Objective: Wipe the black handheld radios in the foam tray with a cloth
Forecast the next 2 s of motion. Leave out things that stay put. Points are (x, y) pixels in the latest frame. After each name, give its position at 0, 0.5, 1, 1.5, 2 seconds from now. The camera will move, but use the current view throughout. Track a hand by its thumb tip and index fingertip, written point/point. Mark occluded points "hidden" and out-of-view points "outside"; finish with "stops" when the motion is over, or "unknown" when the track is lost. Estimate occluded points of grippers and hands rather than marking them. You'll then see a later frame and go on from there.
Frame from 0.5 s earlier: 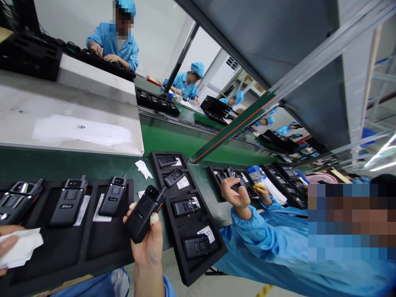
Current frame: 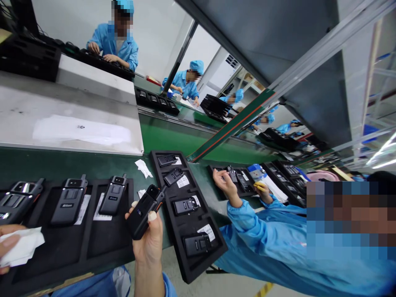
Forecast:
black handheld radio: (144, 212) (137, 217) (140, 219) (141, 219) hidden
white wiping cloth: hidden (123, 242) (122, 229) (129, 243) (137, 257)
right hand: (151, 211)/(146, 201) (144, 219)/(136, 209) (145, 226)/(139, 215) (151, 225)/(140, 215) unknown

